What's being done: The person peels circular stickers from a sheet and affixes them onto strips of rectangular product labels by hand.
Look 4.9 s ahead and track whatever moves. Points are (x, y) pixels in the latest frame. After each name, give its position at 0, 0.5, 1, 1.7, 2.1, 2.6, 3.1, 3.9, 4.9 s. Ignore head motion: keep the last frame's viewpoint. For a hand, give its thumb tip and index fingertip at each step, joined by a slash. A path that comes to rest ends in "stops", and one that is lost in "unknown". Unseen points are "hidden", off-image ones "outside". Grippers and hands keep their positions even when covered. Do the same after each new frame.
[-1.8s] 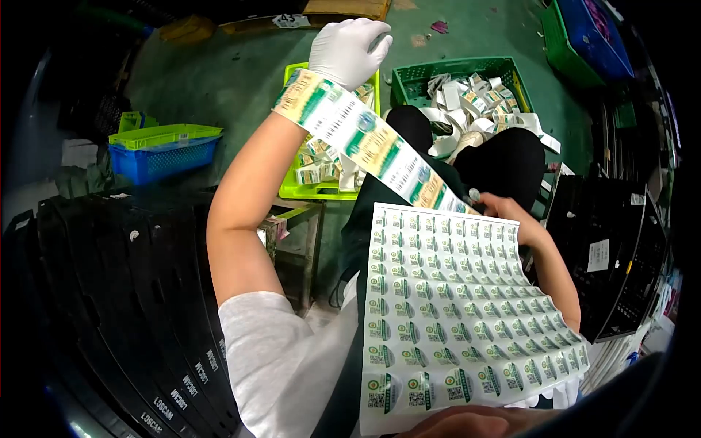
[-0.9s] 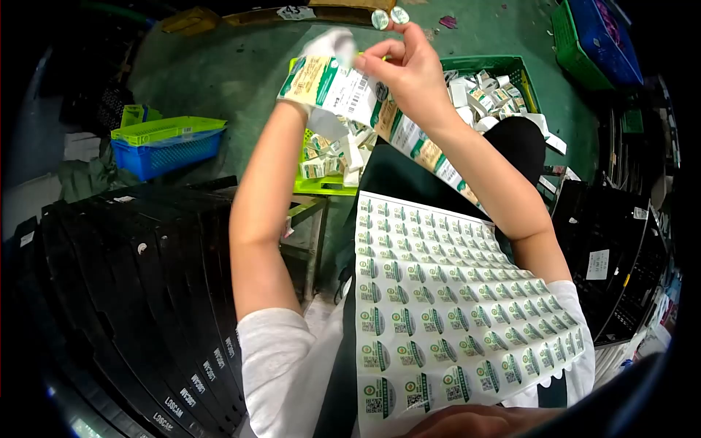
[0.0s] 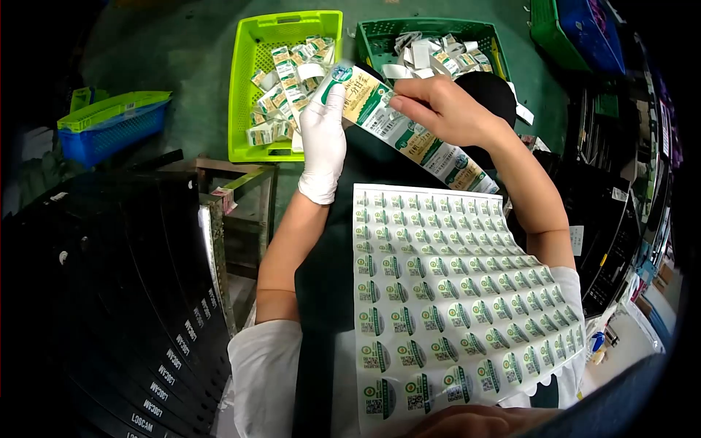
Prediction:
long strip of rectangular product labels: (400, 129) (395, 127) (390, 122) (401, 126) (400, 120) (407, 108) (412, 119) (402, 97) (420, 88)
bunch of small round stickers: (374, 46) (381, 94) hidden hidden (385, 70) (388, 62) hidden hidden hidden
left hand: (335, 86)/(348, 74) (335, 82)/(350, 72) (289, 68)/(332, 49) (355, 89)/(359, 75) (352, 85)/(356, 71) (372, 94)/(385, 90) (366, 93)/(380, 86) (342, 80)/(355, 69) (393, 91)/(412, 84)
right hand: (395, 104)/(409, 107) (390, 104)/(404, 103) (357, 86)/(379, 87) (396, 99)/(402, 92) (387, 89)/(412, 63) (398, 76)/(389, 49) (403, 84)/(391, 61) (402, 57)/(381, 34) (405, 41)/(407, 45)

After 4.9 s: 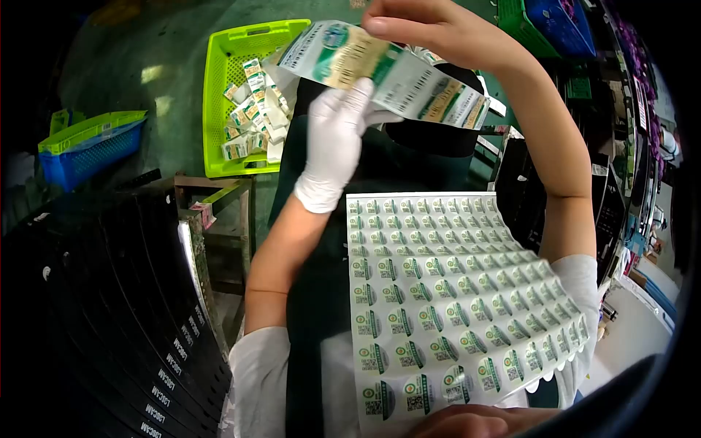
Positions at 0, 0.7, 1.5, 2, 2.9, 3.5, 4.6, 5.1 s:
long strip of rectangular product labels: (389, 77) (391, 79) (389, 104) (337, 144) (303, 84) (320, 113) (287, 184) (253, 162)
sheet of round green QR stickers: (451, 298) (451, 298) (451, 298) (451, 298) (451, 298) (384, 264) (385, 132) (362, 127)
bunch of small round stickers: hidden hidden hidden hidden hidden hidden (426, 74) (403, 67)
left hand: (361, 82)/(381, 74) (339, 75)/(350, 60) (347, 76)/(348, 54) (159, 73)/(165, 61) (58, 88)/(84, 40) (142, 81)/(167, 31) (365, 96)/(359, 94) (348, 86)/(338, 90)
right hand: (369, 27)/(373, 33) (380, 35)/(333, 0) (438, 137)/(428, 110) (482, 232)/(479, 218) (554, 248)/(478, 198) (581, 284)/(551, 263) (450, 90)/(453, 65) (448, 69)/(450, 35)

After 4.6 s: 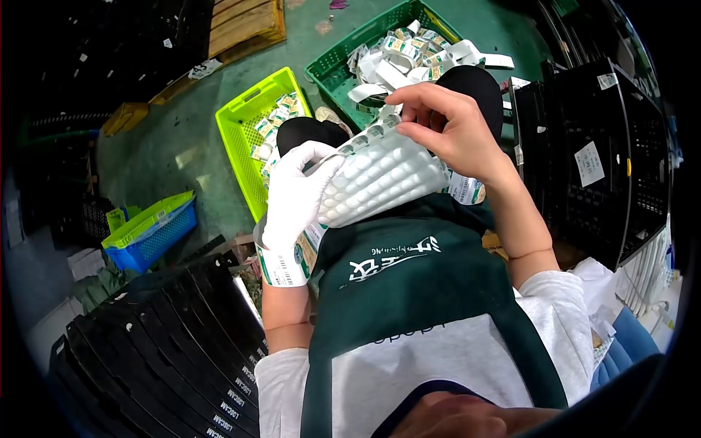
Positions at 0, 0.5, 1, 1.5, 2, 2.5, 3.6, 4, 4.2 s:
long strip of rectangular product labels: (301, 254) (272, 246) (252, 236) (257, 233) (366, 202) (278, 215) (316, 138) (338, 137) (337, 149)
sheet of round green QR stickers: (383, 175) (361, 179) (351, 197) (350, 197) (402, 304) (391, 287) stops
bunch of small round stickers: (381, 123) (359, 127) (358, 118) (358, 109) (396, 42) (287, 159) (380, 110) (348, 61) (304, 122)
left hand: (340, 164)/(337, 162) (320, 164)/(318, 167) (329, 169)/(324, 175) (318, 173)/(316, 177) (337, 339)/(350, 336) (257, 92)/(250, 77) (303, 171)/(283, 113) (273, 144)/(281, 137) (288, 144)/(294, 130)
right hand: (405, 130)/(396, 105) (398, 108)/(388, 70) (338, 166)/(352, 139) (394, 131)/(361, 114) (406, 72)/(398, 40) (317, 201)/(302, 163) (392, 134)/(381, 112) (353, 77)/(361, 78) (312, 130)/(330, 122)

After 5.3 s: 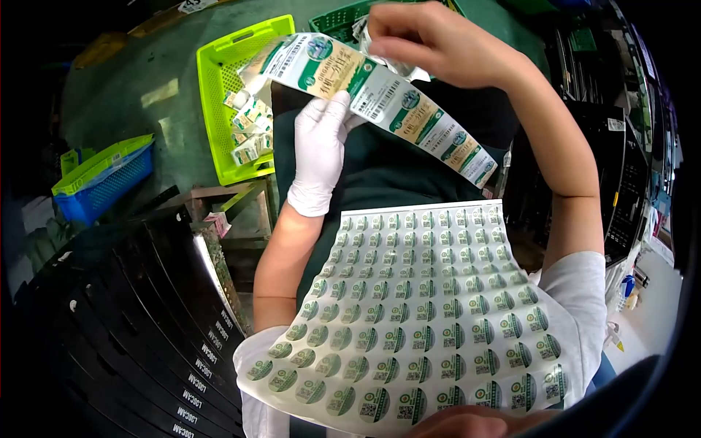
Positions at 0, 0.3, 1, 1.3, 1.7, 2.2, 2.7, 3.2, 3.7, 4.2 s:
long strip of rectangular product labels: (383, 99) (392, 105) (364, 89) (384, 113) (376, 115) (380, 105) (378, 108) (397, 102) (387, 104) (392, 110)
left hand: (340, 94)/(357, 82) (340, 91)/(354, 78) (372, 109)/(382, 98) (339, 93)/(356, 81) (326, 94)/(341, 79) (350, 97)/(368, 88) (339, 96)/(353, 83) (382, 103)/(395, 92) (357, 93)/(371, 82) (349, 97)/(364, 85)
right hand: (374, 46)/(390, 43) (393, 76)/(401, 67) (349, 43)/(359, 32) (398, 83)/(384, 57) (369, 53)/(371, 30) (384, 53)/(369, 31) (382, 57)/(359, 39) (381, 35)/(370, 8) (403, 81)/(381, 50) (396, 84)/(395, 75)

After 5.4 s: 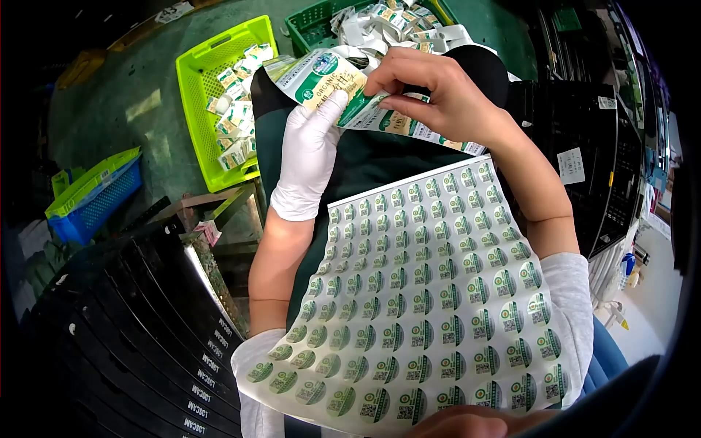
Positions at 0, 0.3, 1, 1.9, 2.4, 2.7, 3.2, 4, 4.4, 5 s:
long strip of rectangular product labels: (367, 109) (364, 113) (362, 108) (311, 146) hidden (411, 107) (340, 164) (325, 196) (326, 201) (335, 230)
sheet of round green QR stickers: (414, 287) (414, 287) (414, 287) (414, 287) (414, 287) (414, 287) (414, 287) (394, 94) (387, 107) (386, 128)
left hand: (335, 91)/(351, 77) (333, 88)/(348, 75) (330, 81)/(344, 70) (137, 132)/(144, 117) (101, 61)/(111, 43) (95, 76)/(100, 62) (78, 159)/(64, 140) (343, 93)/(319, 46) (333, 109)/(334, 80) (355, 122)/(327, 83)
right hand: (388, 103)/(374, 92) (386, 103)/(384, 99) (368, 84)/(365, 76) (488, 198)/(467, 178) unknown

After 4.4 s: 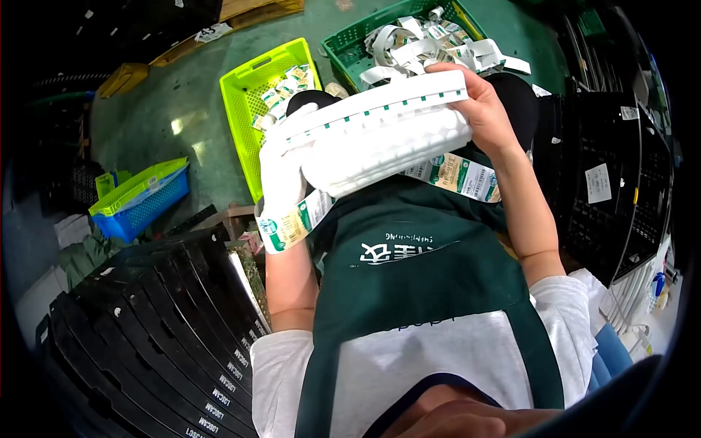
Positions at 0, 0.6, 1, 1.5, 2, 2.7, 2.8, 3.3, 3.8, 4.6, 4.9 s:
long strip of rectangular product labels: (307, 214) (313, 237) (296, 239) (281, 217) (277, 224) (387, 194) (340, 197) (333, 155) (372, 134) (384, 154) (373, 139)
sheet of round green QR stickers: (378, 131) (381, 150) (373, 155) (371, 170) (357, 158) (398, 311) stops
bunch of small round stickers: hidden (418, 111) (411, 105) (431, 74) (454, 38) (404, 70) (351, 92) (383, 108) (404, 78) hidden hidden
left hand: (309, 142)/(312, 117) (328, 150)/(307, 120) (308, 143)/(301, 130) (315, 127)/(319, 119) (288, 136)/(290, 128) (203, 155)/(224, 97) (240, 73)/(248, 54) (289, 77)/(281, 42) (327, 120)/(328, 99) (338, 131)/(344, 117) (335, 138)/(345, 111)
right hand: (444, 93)/(429, 81) (436, 120)/(436, 100) (437, 107)/(431, 100) (405, 134)/(422, 121) (463, 97)/(451, 44) (415, 130)/(396, 77) (365, 156)/(352, 97) (384, 150)/(378, 118) (394, 118)/(394, 89) (370, 120)/(401, 114) (342, 120)/(365, 124)

